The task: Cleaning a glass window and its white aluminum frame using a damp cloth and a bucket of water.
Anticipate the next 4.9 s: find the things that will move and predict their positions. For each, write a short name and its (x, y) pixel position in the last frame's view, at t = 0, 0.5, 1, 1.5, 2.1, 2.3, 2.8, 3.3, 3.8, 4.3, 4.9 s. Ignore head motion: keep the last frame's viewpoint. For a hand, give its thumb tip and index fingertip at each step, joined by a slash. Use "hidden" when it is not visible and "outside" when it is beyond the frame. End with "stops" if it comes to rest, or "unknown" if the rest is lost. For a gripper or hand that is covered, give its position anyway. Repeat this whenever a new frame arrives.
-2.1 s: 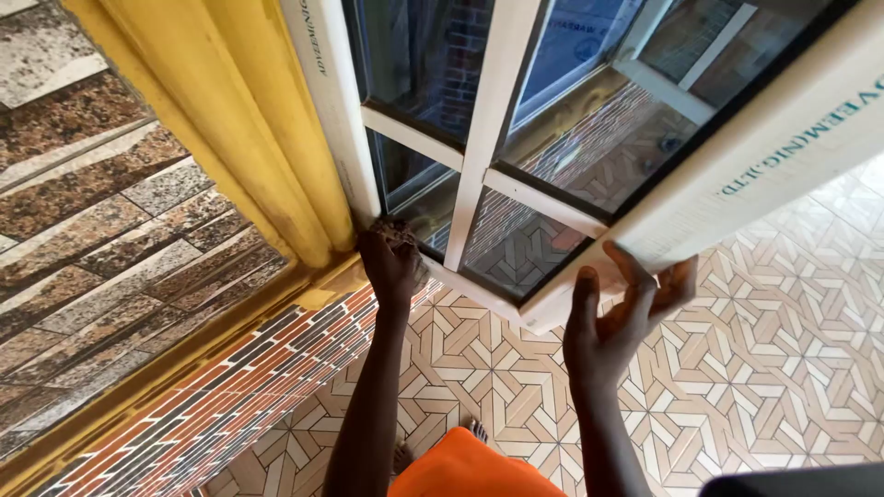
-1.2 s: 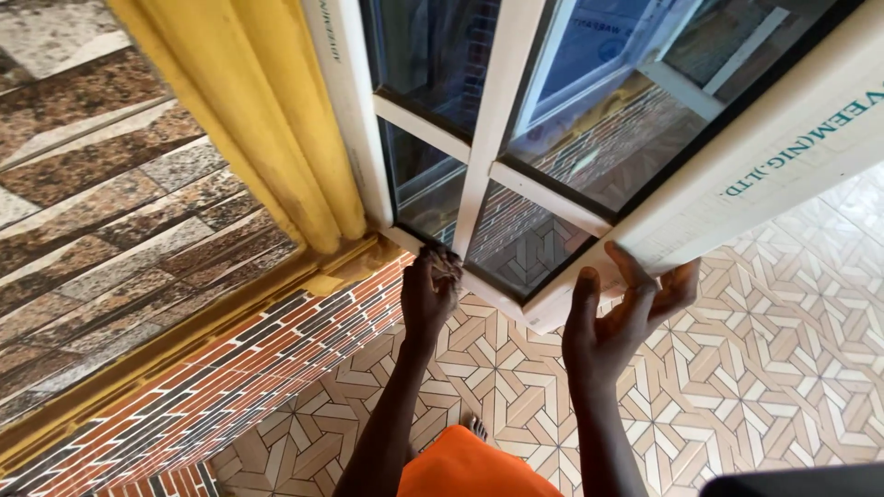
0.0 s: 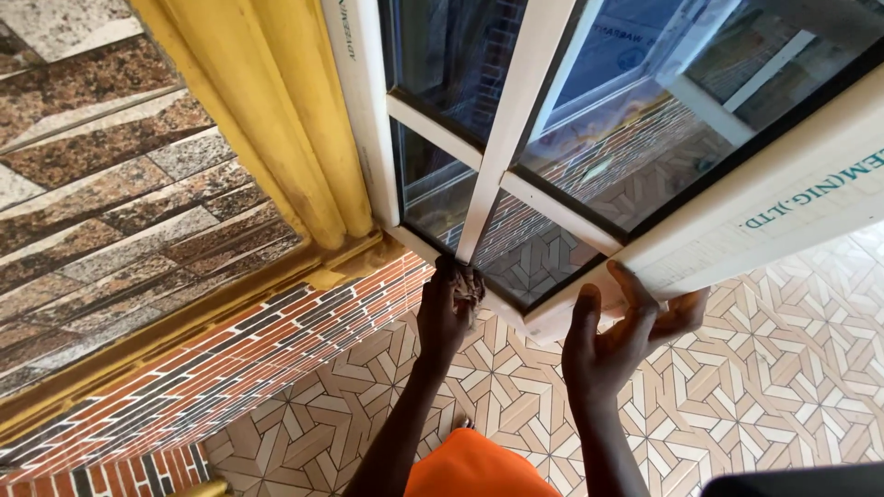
brown checked cloth: (467, 282) (396, 250) (422, 240) (380, 204) (422, 239) (441, 249) (481, 203) (505, 213) (511, 204) (528, 196) (622, 253)
white-framed glass window sash: (522, 97) (515, 94) (523, 90) (513, 100) (509, 110) (519, 108) (523, 97) (523, 103) (525, 90) (536, 89) (516, 94)
left hand: (471, 301)/(459, 270) (398, 264)/(382, 245) (434, 243)/(424, 242) (397, 204)/(392, 192) (434, 244)/(426, 238) (453, 254)/(441, 249) (500, 224)/(477, 198) (502, 232)/(498, 212) (514, 221)/(492, 175) (528, 219)/(515, 170) (612, 274)/(626, 246)

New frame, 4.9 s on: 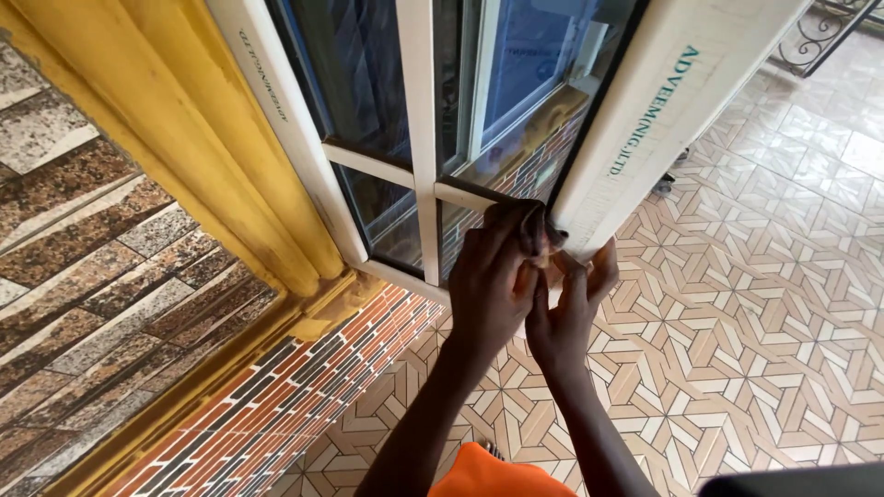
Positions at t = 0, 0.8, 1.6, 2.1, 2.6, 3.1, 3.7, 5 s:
brown checked cloth: (540, 235) (532, 232) (458, 191) (456, 184) (499, 243) (467, 228) (459, 278) (452, 311)
white-framed glass window sash: (421, 117) (408, 121) (410, 115) (407, 108) (405, 123) (415, 125) (426, 138) (418, 182)
left hand: (539, 255)/(540, 228) (522, 254)/(526, 238) (456, 203)/(451, 170) (460, 200)/(446, 162) (511, 247)/(489, 217) (470, 239)/(450, 204) (459, 285)/(442, 257) (452, 325)/(441, 295)
right hand: (536, 273)/(557, 249) (546, 297)/(549, 255) (549, 301)/(560, 255) (550, 309)/(558, 264) (536, 307)/(544, 270) (542, 308)/(548, 271) (550, 312)/(575, 263) (445, 367)/(465, 319)

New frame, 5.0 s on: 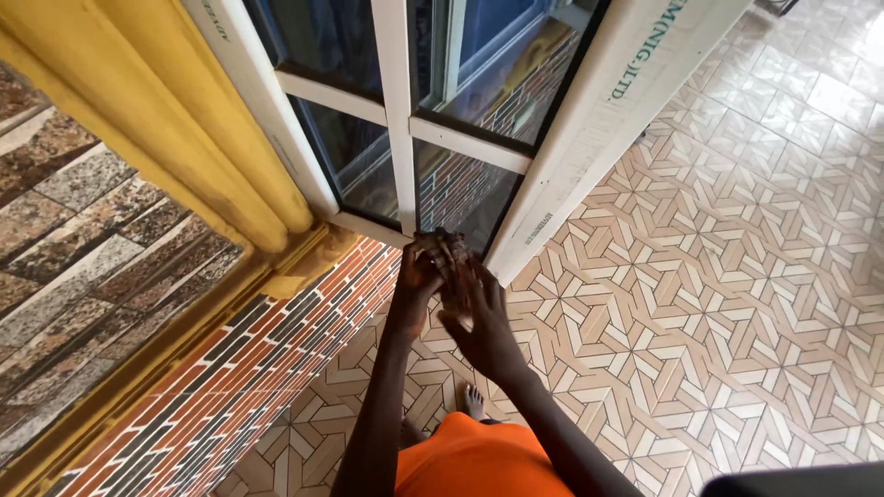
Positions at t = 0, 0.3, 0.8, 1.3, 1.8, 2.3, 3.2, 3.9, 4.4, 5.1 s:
brown checked cloth: (445, 257) (447, 273) (395, 383) outside outside outside outside outside outside outside
left hand: (445, 272)/(432, 240) (420, 264)/(430, 254) (357, 372)/(351, 356) outside outside outside outside outside outside outside
right hand: (441, 316)/(461, 264) (446, 283)/(456, 241) (391, 363)/(381, 367) (462, 490)/(452, 496) (501, 481)/(482, 477) outside outside outside outside outside

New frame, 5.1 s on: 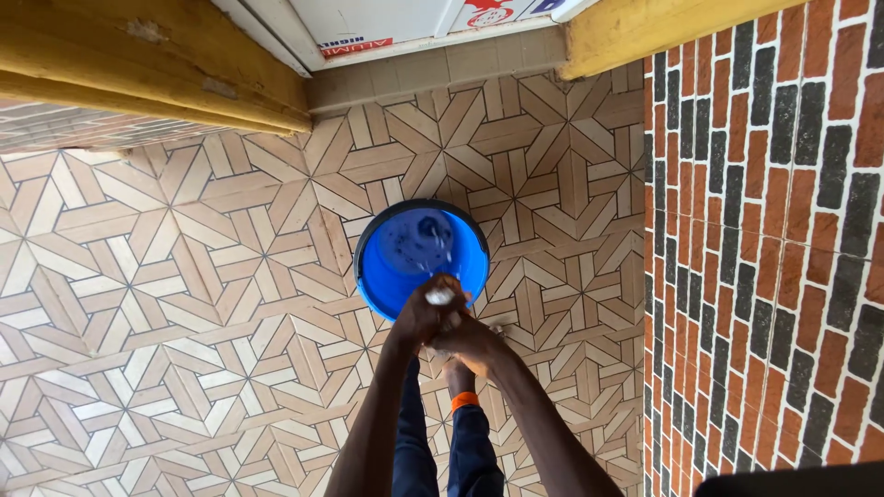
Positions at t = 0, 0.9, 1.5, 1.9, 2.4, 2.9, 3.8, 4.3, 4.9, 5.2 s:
brown checked cloth: (445, 304) (416, 295) (554, 380) (661, 439) outside outside outside outside outside outside
left hand: (466, 300)/(459, 295) (423, 285)/(423, 267) (553, 371)/(549, 349) (657, 441)/(665, 384) outside outside outside outside outside outside
right hand: (427, 345)/(424, 318) (414, 334)/(433, 309) (538, 422)/(559, 383) (669, 484)/(674, 449) outside outside outside outside outside outside

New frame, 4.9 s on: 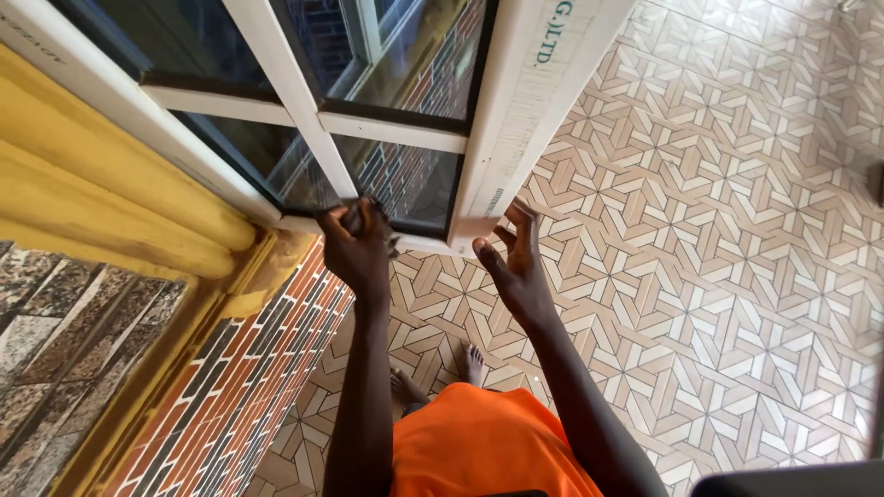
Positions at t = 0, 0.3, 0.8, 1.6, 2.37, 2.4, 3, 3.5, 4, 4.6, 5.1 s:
brown checked cloth: (373, 228) (403, 266) (458, 281) (438, 284) (417, 278) (416, 279) (316, 253) (401, 259) (442, 235) (462, 264) (457, 260)
white-framed glass window sash: (297, 94) (303, 95) (297, 103) (290, 102) (309, 113) (310, 111) (306, 106) (316, 101) (299, 106) (311, 99) (311, 99)
left hand: (367, 200)/(349, 208) (382, 226)/(367, 232) (435, 242)/(428, 250) (428, 242)/(419, 246) (400, 238)/(397, 246) (401, 239)/(395, 246) (341, 225)/(339, 234) (376, 225)/(366, 227) (404, 207)/(408, 213) (440, 248)/(448, 259) (420, 239)/(452, 242)
right hand: (477, 242)/(501, 202) (479, 241)/(510, 199) (460, 250)/(499, 205) (467, 244)/(502, 201) (470, 236)/(499, 208) (472, 236)/(498, 210) (469, 227)/(491, 196) (475, 224)/(502, 197) (482, 232)/(493, 195) (460, 271)/(497, 231) (465, 266)/(474, 262)

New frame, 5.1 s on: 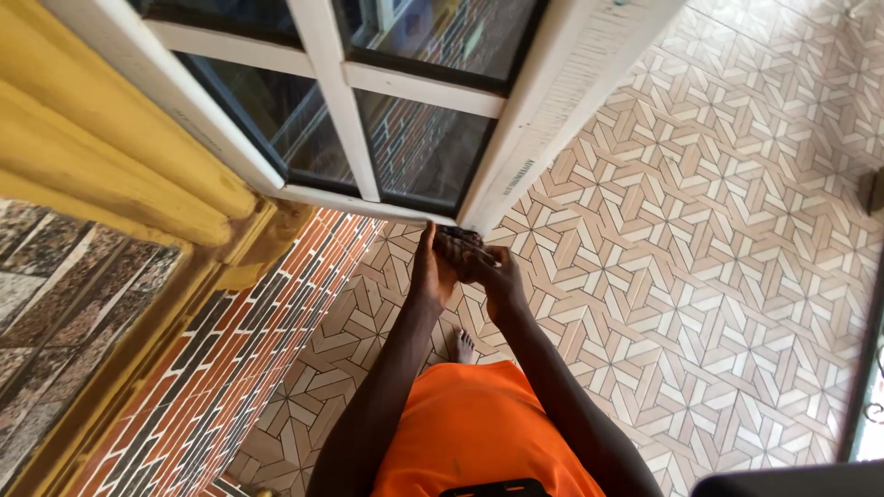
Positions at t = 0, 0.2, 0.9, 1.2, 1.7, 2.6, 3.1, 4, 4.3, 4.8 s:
brown checked cloth: (463, 248) (461, 249) (340, 230) (280, 197) (350, 225) (520, 289) (579, 262) (562, 136) (511, 134) (478, 31)
white-framed glass window sash: (329, 69) (329, 69) (329, 69) (329, 69) (329, 69) (329, 69) (329, 69) (329, 69) (329, 69) (195, 105)
left hand: (428, 223)/(459, 230) (429, 224)/(445, 232) (322, 217)/(327, 223) (279, 206)/(255, 189) (351, 232)/(330, 213) (496, 273)/(487, 289) (564, 237)/(547, 226) (553, 99)/(541, 79) (591, 89)/(573, 50) outside
right hand: (471, 255)/(480, 252) (464, 256)/(477, 252) (348, 236)/(353, 231) (294, 218)/(306, 206) (357, 235)/(365, 233) (529, 278)/(533, 272) (586, 254)/(589, 249) (556, 134)/(534, 125) (521, 111)/(498, 110) outside

